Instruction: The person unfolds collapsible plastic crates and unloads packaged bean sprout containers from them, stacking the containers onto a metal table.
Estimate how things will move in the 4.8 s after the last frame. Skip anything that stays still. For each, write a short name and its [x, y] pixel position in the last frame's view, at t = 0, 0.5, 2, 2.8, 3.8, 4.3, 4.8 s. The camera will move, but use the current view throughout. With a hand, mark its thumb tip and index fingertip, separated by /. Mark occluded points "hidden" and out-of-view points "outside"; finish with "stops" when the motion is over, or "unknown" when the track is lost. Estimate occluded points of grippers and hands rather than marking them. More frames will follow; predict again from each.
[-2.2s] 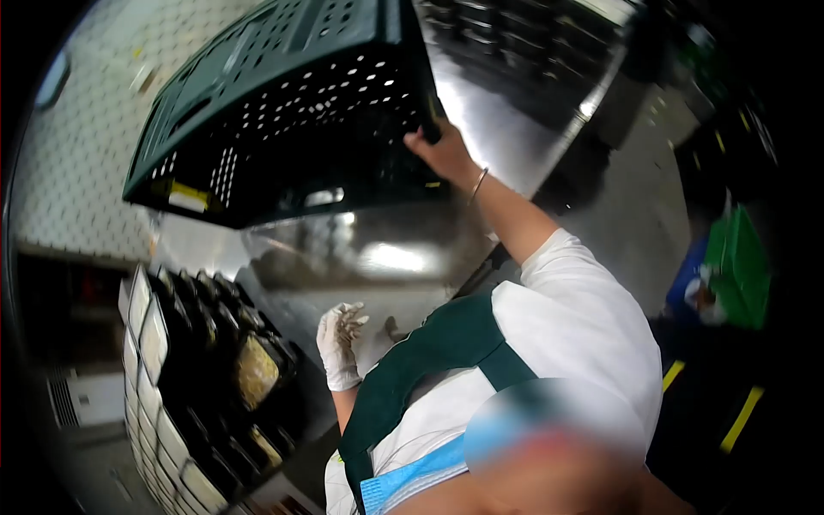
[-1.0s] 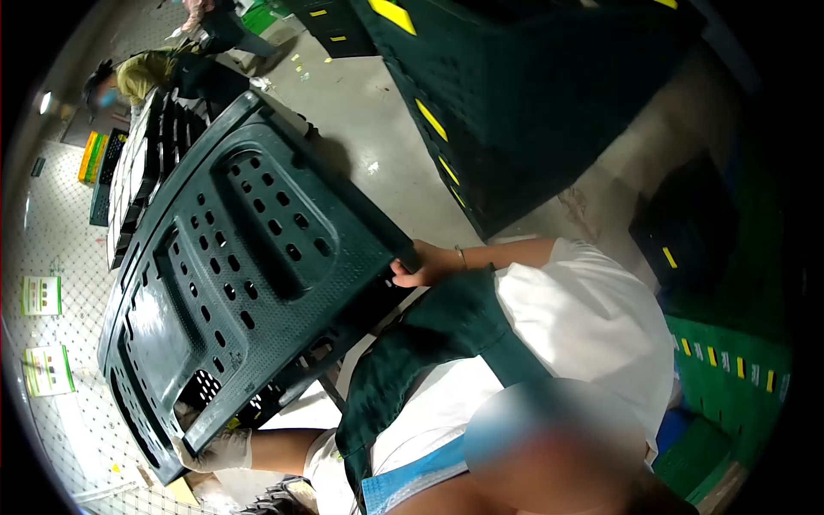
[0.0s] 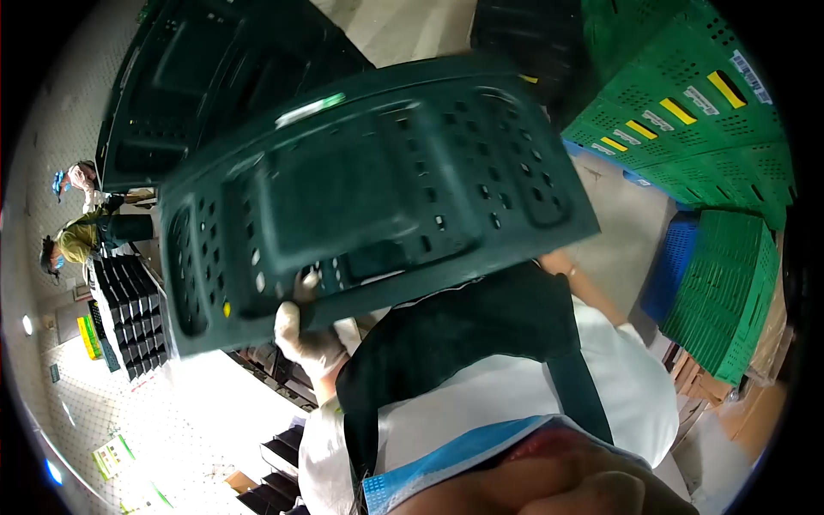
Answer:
dark green collapsible crate: [373, 206] [529, 37] outside [501, 7] [522, 27] hidden hidden
dark green collapsible crate: [174, 84] [174, 84] [174, 84] [174, 84] [174, 84] [174, 84] [243, 58]
left hand: [280, 312]/[277, 272] outside outside outside [507, 46]/[507, 55] [434, 132]/[434, 133] [187, 42]/[178, 38]
right hand: [527, 244]/[526, 225] [571, 156]/[574, 147] [536, 5]/[551, 5] [508, 62]/[501, 68] [450, 76]/[449, 88] [258, 13]/[250, 10] outside

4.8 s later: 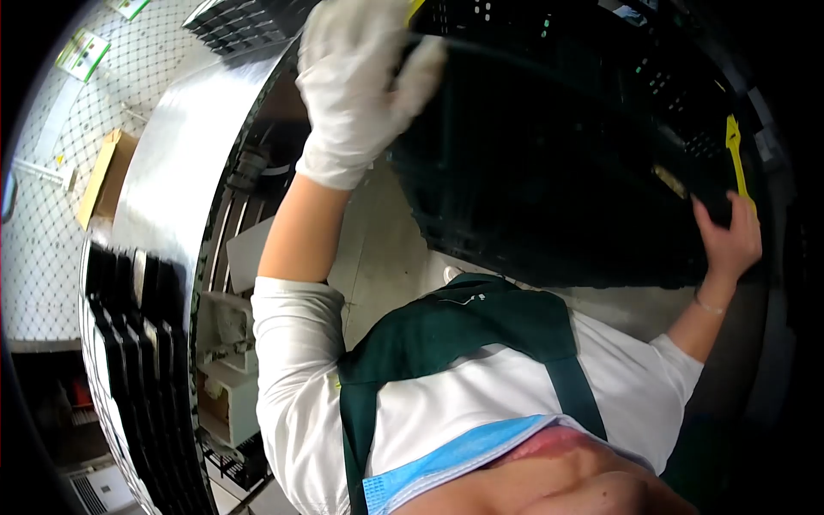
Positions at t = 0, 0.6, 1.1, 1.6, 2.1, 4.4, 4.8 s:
dark green collapsible crate: [579, 97] [421, 93] [356, 128] [415, 98] stops
black tray of bean sprouts: hidden [626, 184] [626, 184] [539, 2] [225, 15] hidden hidden
left hand: [442, 25]/outside [196, 48]/[226, 28] [152, 127]/[174, 94] [120, 73]/[131, 41] [98, 140]/[103, 126] [157, 296]/[164, 290] [165, 268]/[176, 266]
right hand: [705, 193]/[730, 190] [494, 205]/[564, 180] [453, 41]/[517, 6] outside outside [469, 43]/[481, 51] outside

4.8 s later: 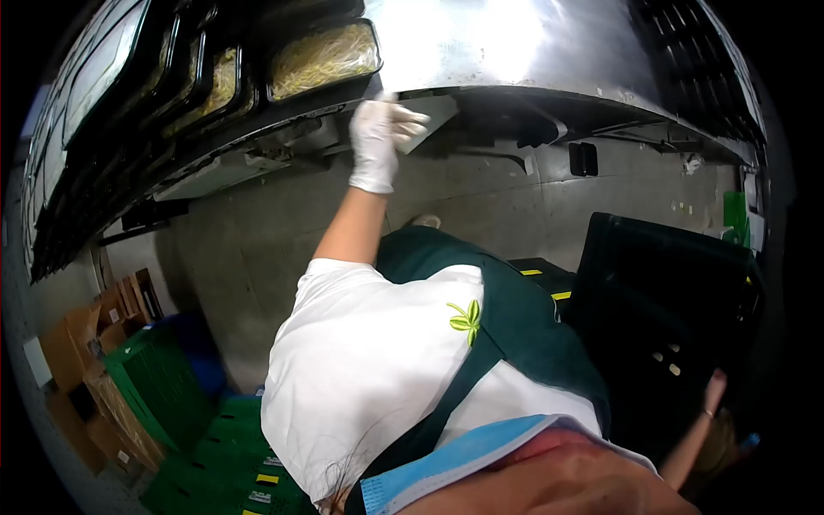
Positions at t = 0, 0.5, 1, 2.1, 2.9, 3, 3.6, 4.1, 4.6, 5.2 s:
dark green collapsible crate: [669, 328] [669, 328] [669, 328] [648, 399] [666, 420] [667, 424] [650, 413] [649, 394] [713, 399] [713, 399]
black tray of bean sprouts: hidden [765, 309] outside hidden hidden hidden hidden hidden hidden outside
black tray of bean sprouts: hidden hidden hidden hidden [680, 388] [680, 388] [686, 361] [681, 351] [633, 169] [207, 12]
left hand: [391, 90]/[404, 111] [685, 323]/[668, 279] outside [760, 298]/[754, 293] [724, 329]/[722, 327] [724, 329]/[724, 322] [663, 360]/[666, 353] [674, 345]/[669, 346] [553, 138]/[544, 146] [316, 81]/[327, 86]

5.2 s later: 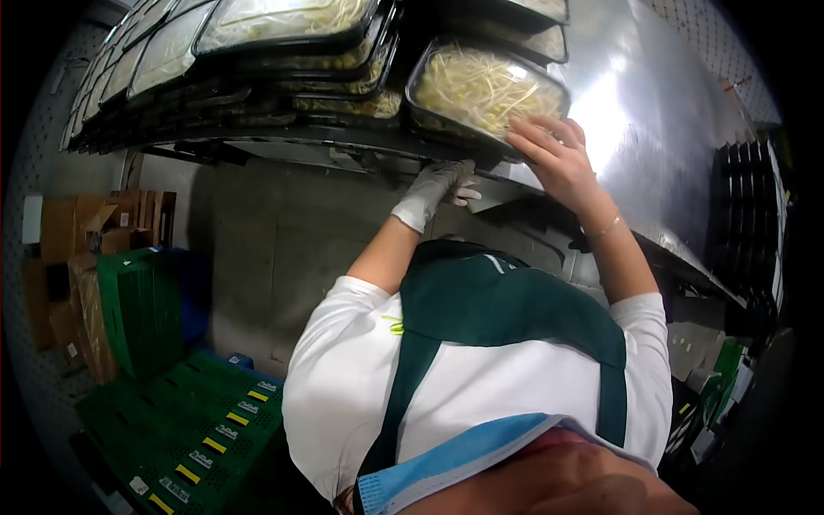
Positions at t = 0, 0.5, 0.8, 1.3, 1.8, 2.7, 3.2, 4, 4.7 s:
black tray of bean sprouts: [487, 93] [472, 82] [474, 80] [474, 80] [474, 80] [474, 80] hidden hidden hidden
black tray of bean sprouts: hidden hidden hidden hidden [609, 506] [640, 462] [541, 142] [549, 94] [549, 94]
black tray of bean sprouts: hidden hidden hidden hidden hidden outside [698, 92] outside outside
left hand: [472, 164]/[475, 170] [440, 138]/[449, 148] [463, 166]/[465, 165] [597, 289]/[592, 294] [597, 464]/[591, 458] [630, 461]/[623, 454] [466, 125]/[477, 147] [604, 260]/[583, 278] [605, 443]/[597, 437]
right hand: [535, 159]/[520, 137] [532, 60]/[515, 65] [538, 75]/[533, 81] [648, 391]/[650, 389] outside outside [719, 164]/[715, 165] [678, 346]/[676, 344] outside

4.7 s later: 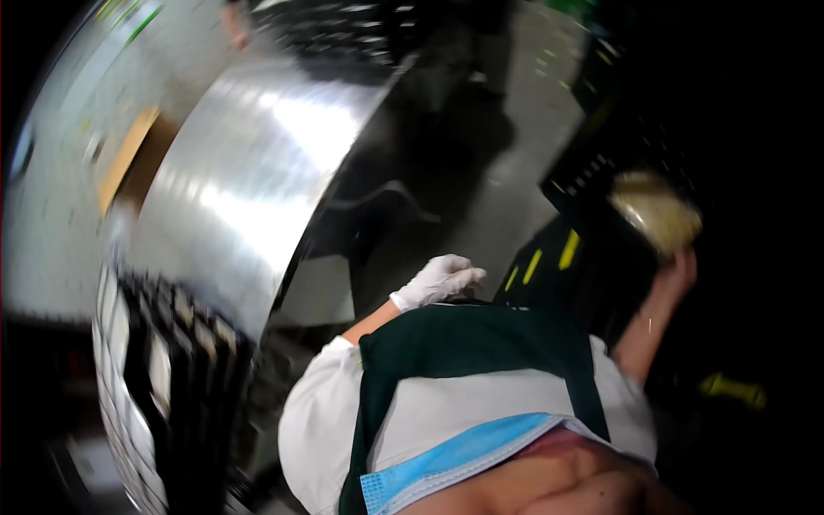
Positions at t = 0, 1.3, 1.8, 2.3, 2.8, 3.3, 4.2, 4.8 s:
dark green collapsible crate: [669, 232] [669, 232] [702, 225] [539, 186] [478, 193] [476, 152] [468, 133] [618, 329]
left hand: [480, 275]/[477, 282] [315, 254]/[319, 250] [622, 148]/[617, 129] [395, 135]/[395, 128] [414, 245]/[417, 253] [391, 228]/[394, 230] [393, 107]/[402, 108] [602, 107]/[594, 106]
right hand: [675, 241]/[678, 234] [701, 254]/[716, 258] [764, 386]/[758, 415] [738, 368]/[734, 360] [674, 166]/[686, 134] [520, 101]/[514, 80] unknown

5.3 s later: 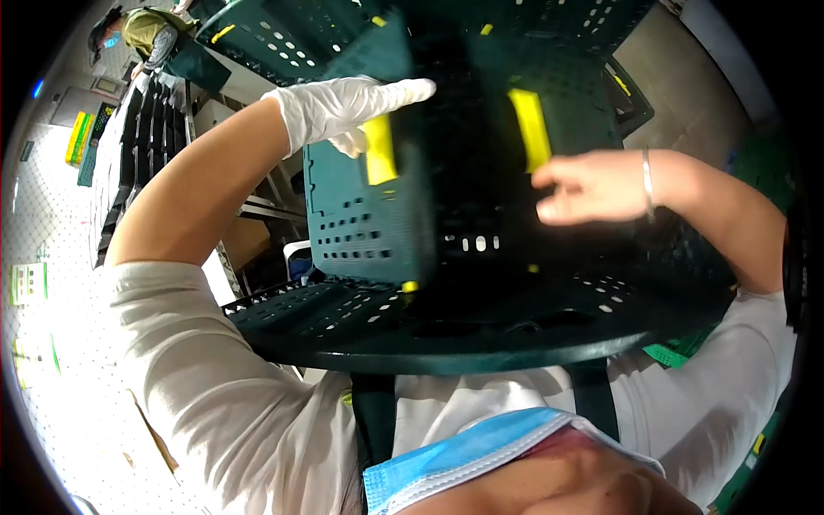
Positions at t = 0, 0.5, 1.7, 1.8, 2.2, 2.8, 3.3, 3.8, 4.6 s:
dark green collapsible crate: [463, 180] [432, 157] [553, 193] [510, 206] [448, 280] [505, 324] [571, 323] [499, 301] hidden
left hand: [422, 91]/[389, 105] [330, 282]/[298, 190] [316, 141]/[324, 144] [304, 133]/[315, 130] [330, 161]/[349, 129] [613, 260]/[613, 242] [528, 285]/[538, 250] [408, 279]/[422, 263] [171, 272]/[171, 266]
right hand: [557, 202]/[561, 152] outside [628, 221]/[618, 226] [623, 259]/[612, 259] [539, 368]/[539, 344] [418, 373]/[423, 364] [490, 354]/[475, 364] [465, 346]/[461, 343] [199, 175]/[201, 150]

